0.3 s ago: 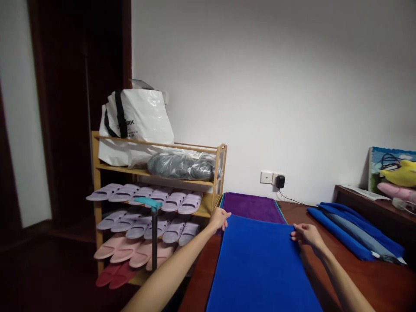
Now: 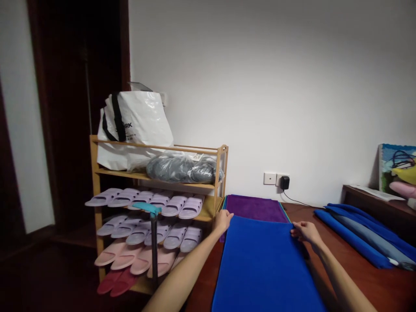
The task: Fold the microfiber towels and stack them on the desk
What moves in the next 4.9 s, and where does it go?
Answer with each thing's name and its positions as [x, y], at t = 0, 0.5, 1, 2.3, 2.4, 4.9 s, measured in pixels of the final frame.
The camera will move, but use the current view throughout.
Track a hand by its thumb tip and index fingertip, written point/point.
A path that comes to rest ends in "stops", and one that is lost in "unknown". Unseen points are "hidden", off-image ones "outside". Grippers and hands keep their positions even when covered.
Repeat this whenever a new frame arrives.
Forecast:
blue microfiber towel: [264, 264] [264, 275] [264, 273] outside outside [267, 274]
left hand: [234, 213]/[232, 212] [251, 233]/[250, 222] [250, 268]/[248, 245] outside/[248, 305] outside [209, 178]/[208, 179]
right hand: [292, 221]/[292, 227] [272, 237]/[272, 226] [273, 271]/[270, 249] outside/[279, 297] outside/[280, 305] unknown

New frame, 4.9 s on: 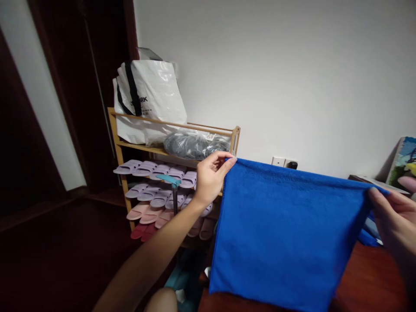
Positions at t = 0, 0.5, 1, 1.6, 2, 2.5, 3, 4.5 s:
blue microfiber towel: [286, 236] [268, 223] [262, 225] [259, 230] [261, 223] [259, 203] [258, 195] [259, 197]
blue microfiber towel: [347, 218] [347, 218] [347, 218] [347, 218] [347, 218] [347, 218] [347, 218] [345, 238]
stack of purple and teal towels: [267, 208] [267, 208] [267, 208] [267, 208] [300, 224] [293, 208] [290, 202] [291, 206]

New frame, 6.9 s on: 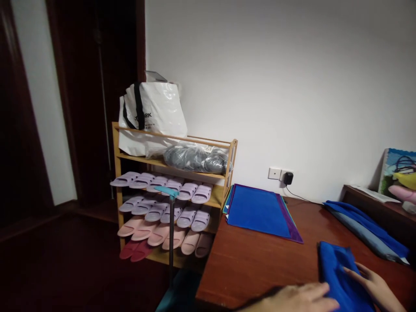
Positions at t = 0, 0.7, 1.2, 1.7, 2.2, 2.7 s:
blue microfiber towel: [343, 277] [318, 271] [329, 283] [355, 304] [326, 299] [309, 293]
right hand: [345, 264]/[344, 262] [303, 266]/[300, 264] [349, 277]/[350, 284] [399, 293]/[396, 282] [375, 298]/[369, 280] unknown

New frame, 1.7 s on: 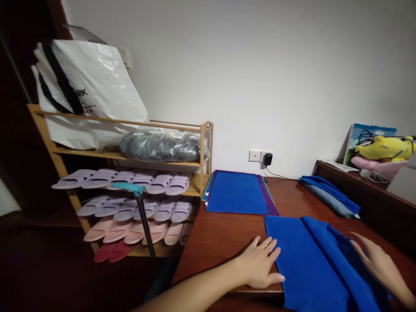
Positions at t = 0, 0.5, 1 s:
blue microfiber towel: [318, 264] [293, 267] [278, 267]
left hand: [287, 279]/[283, 248] [223, 294]/[231, 268] [210, 256]/[212, 241]
right hand: [351, 246]/[350, 237] [334, 253]/[330, 239] unknown

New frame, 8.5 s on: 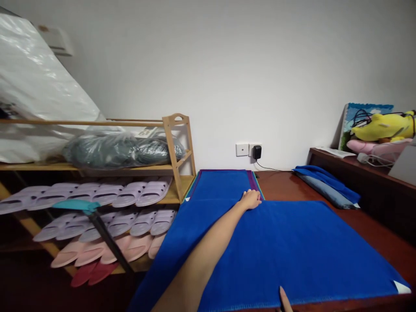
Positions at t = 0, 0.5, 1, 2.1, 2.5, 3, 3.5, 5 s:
blue microfiber towel: [266, 251] [266, 252] [258, 263] [234, 208] [233, 217] outside [214, 259] [223, 253]
left hand: [261, 201]/[260, 196] [265, 194]/[264, 190] [251, 168]/[251, 168] [171, 133]/[174, 136] [143, 132]/[145, 137] outside/[10, 144] [161, 185]/[161, 190] [183, 225]/[188, 214]

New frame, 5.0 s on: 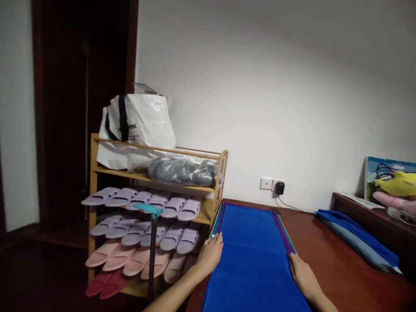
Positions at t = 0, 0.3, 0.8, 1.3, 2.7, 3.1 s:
blue microfiber towel: [250, 227] [252, 238] [253, 256] [254, 235] hidden hidden
blue microfiber towel: [254, 284] [254, 304] [257, 311] [275, 298] [249, 251] [247, 255]
stack of purple and teal towels: [283, 234] [291, 249] [301, 271] [288, 243] stops
left hand: [221, 244]/[224, 235] [218, 261]/[223, 248] [204, 286]/[212, 270] [202, 237]/[199, 241] [230, 210]/[228, 207] [246, 227]/[246, 219]
right hand: [291, 262]/[287, 257] [302, 288]/[297, 278] unknown

